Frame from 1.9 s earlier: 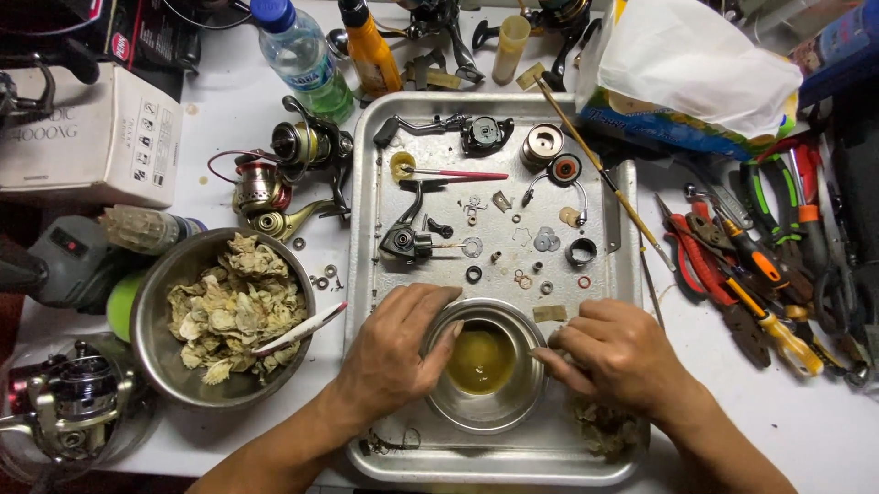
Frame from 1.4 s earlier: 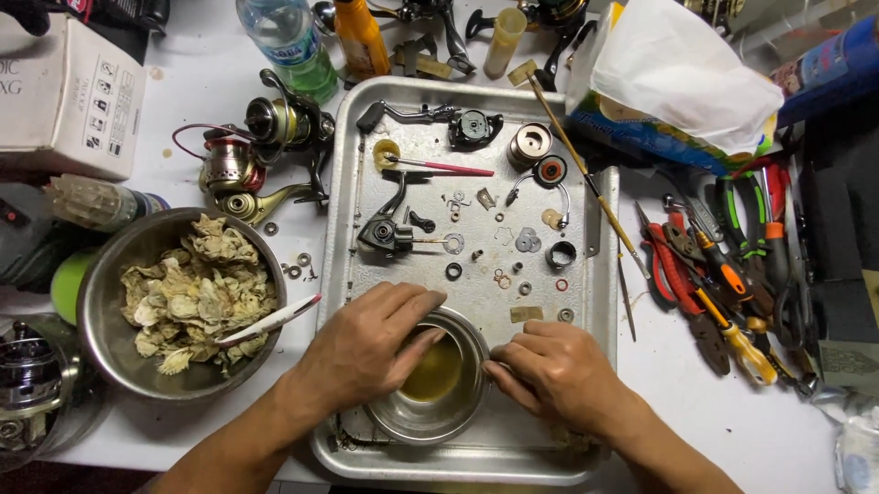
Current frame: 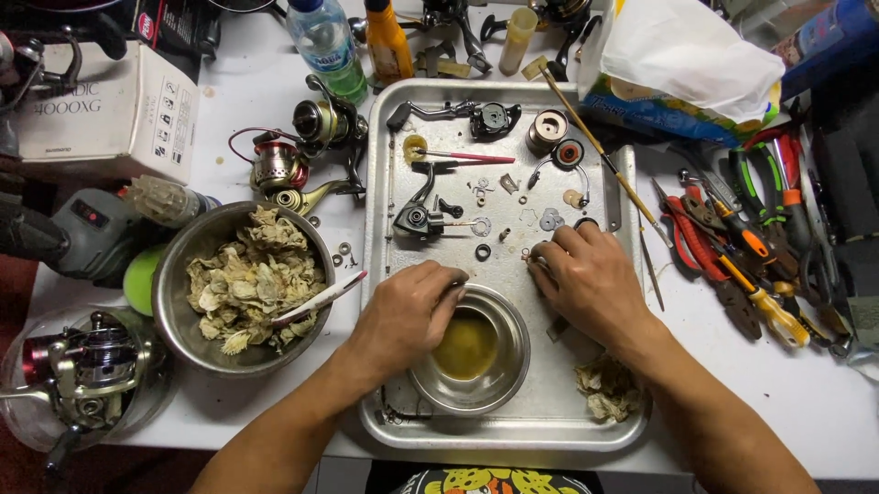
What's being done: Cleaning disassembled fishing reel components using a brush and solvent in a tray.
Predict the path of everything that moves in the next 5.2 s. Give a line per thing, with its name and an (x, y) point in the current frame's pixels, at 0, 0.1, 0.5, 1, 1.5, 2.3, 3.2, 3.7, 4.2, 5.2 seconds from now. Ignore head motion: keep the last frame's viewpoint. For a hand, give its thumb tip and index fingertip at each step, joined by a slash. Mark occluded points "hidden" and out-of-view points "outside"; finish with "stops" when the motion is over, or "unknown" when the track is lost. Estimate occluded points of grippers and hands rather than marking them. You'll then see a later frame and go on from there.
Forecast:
white and red toothbrush: (321, 298) (321, 298) (321, 298) (321, 298) (321, 298) (321, 298) (295, 228) (547, 277) (550, 346) (543, 350)
small steel solvent bowl: (468, 350) (472, 348) (488, 340) (496, 336) stops
small metal reel part: (530, 258) (533, 256) (543, 266) (524, 298) hidden hidden hidden hidden hidden hidden
left hand: (461, 294)/(466, 281) (462, 294)/(467, 281) (463, 287)/(469, 276) (469, 288)/(469, 277) (485, 326)/(482, 293) (483, 318)/(476, 294) (481, 334)/(491, 295) (476, 335)/(473, 307) (482, 333)/(473, 335) (484, 331)/(476, 328)
right hand: (535, 266)/(541, 255) (534, 266)/(542, 254) (543, 270)/(550, 260) (536, 309)/(533, 295) (642, 228)/(655, 225) (786, 187)/(792, 186) (286, 307)/(306, 307) (555, 318)/(572, 290) (593, 401)/(563, 355) (577, 404)/(552, 360)

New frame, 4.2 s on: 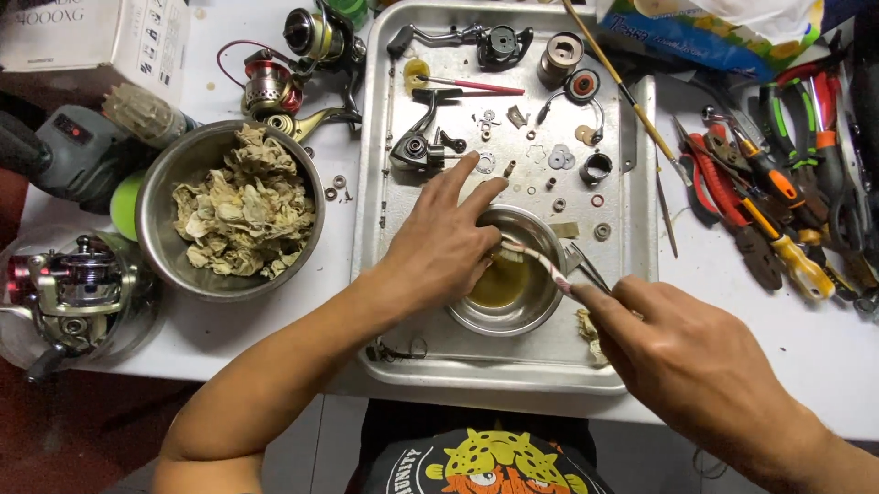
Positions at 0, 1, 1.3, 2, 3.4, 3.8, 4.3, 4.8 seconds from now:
white and red toothbrush: (556, 277) (548, 284) (549, 281) (544, 284) (532, 294) (532, 290) (533, 287) (544, 282)
right hand: (600, 329)/(570, 280) (582, 335)/(557, 289) (579, 328)/(560, 288) (593, 334)/(554, 289) (592, 347)/(547, 305) (597, 343)/(546, 301) (582, 337)/(548, 298) (572, 327)/(561, 296)

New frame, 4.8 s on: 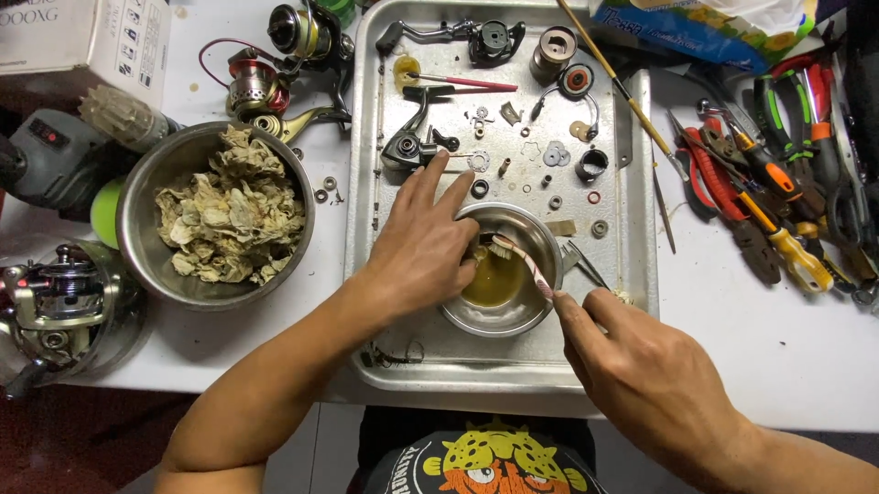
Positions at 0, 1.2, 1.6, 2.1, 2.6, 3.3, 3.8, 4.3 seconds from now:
white and red toothbrush: (541, 281) (543, 279) (535, 292) (553, 283) (542, 294) (561, 267) (535, 263) (537, 272)
small metal reel part: (482, 247) (482, 248) (484, 250) (487, 254) (490, 257) (491, 257) (512, 284) (521, 299)
left hand: (475, 274)/(456, 263) (465, 277)/(456, 270) (482, 270)/(461, 276) (492, 260)/(468, 274) (486, 259)/(477, 249) (487, 257)/(480, 252) (507, 280)/(506, 267) (518, 307)/(521, 288)
right hand: (571, 327)/(559, 295) (577, 327)/(556, 288) (578, 341)/(549, 302) (592, 325)/(565, 294) (565, 340)/(562, 311) (591, 318)/(571, 274) (513, 320)/(516, 245) (533, 312)/(525, 275)

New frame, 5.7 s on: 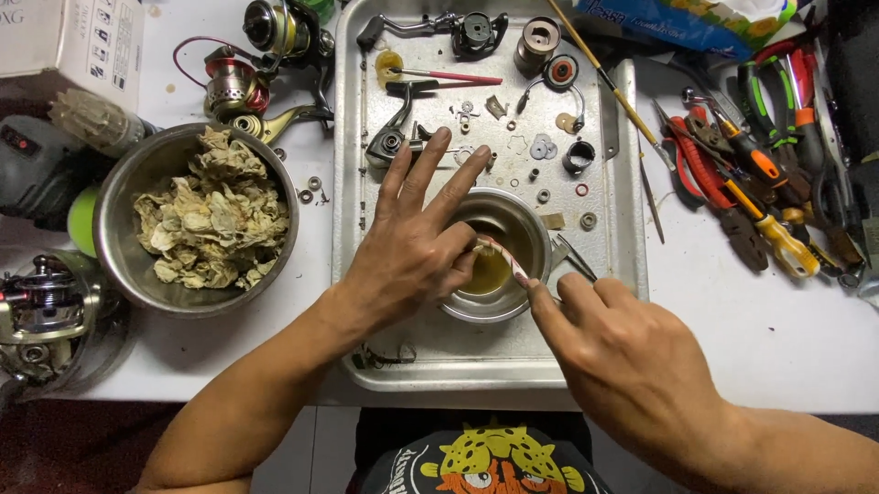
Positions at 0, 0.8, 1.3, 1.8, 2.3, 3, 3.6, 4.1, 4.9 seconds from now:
white and red toothbrush: (519, 273) (531, 275) (531, 273) (531, 259) (535, 273) (512, 281) (511, 277) (509, 279) (519, 281)
small metal reel part: (477, 247) hidden hidden (475, 233) (471, 238) (468, 236) (469, 239) (472, 246) (509, 295)
left hand: (477, 249)/(457, 248) (504, 252)/(538, 232) (498, 259)/(529, 234) (472, 238)/(462, 232) (466, 244)/(458, 232) (467, 245)/(459, 240) (463, 244)/(456, 244) (468, 250)/(460, 247) (503, 299)/(507, 287)
right hand: (580, 322)/(529, 277) (586, 322)/(541, 285) (579, 320)/(545, 292) (593, 320)/(550, 274) (590, 334)/(550, 283) (532, 326)/(529, 301) (530, 318)/(527, 299) (538, 331)/(527, 302) (516, 311)/(531, 304)

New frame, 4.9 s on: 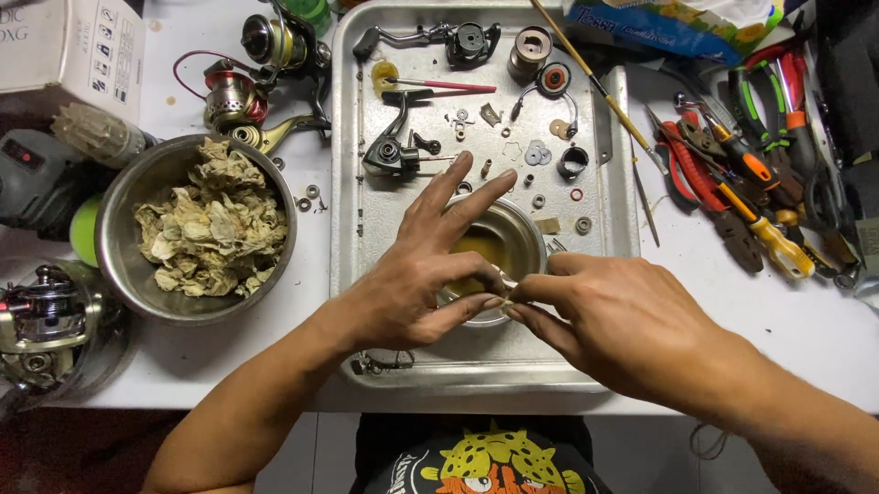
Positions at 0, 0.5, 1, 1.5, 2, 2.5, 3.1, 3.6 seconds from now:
white and red toothbrush: (514, 285) (535, 287) (517, 282) (521, 277) (551, 278) (516, 285) (506, 293) (510, 282)
small metal reel part: (504, 299) (509, 285) (499, 289) (503, 282) (474, 248) (470, 249) (464, 245) (464, 240)
left hand: (498, 303)/(501, 291) (511, 298)/(503, 286) (504, 309)/(491, 290) (500, 287)/(490, 275) (471, 256)/(451, 256) (471, 261)/(455, 270) (460, 251)/(447, 265) (458, 248)/(446, 266)
right hand: (511, 315)/(526, 308) (519, 298)/(530, 298) (514, 301)/(526, 306) (532, 302)/(513, 288) (598, 339)/(557, 281) (578, 351)/(524, 295) (554, 364)/(512, 308) (555, 343)/(516, 299)

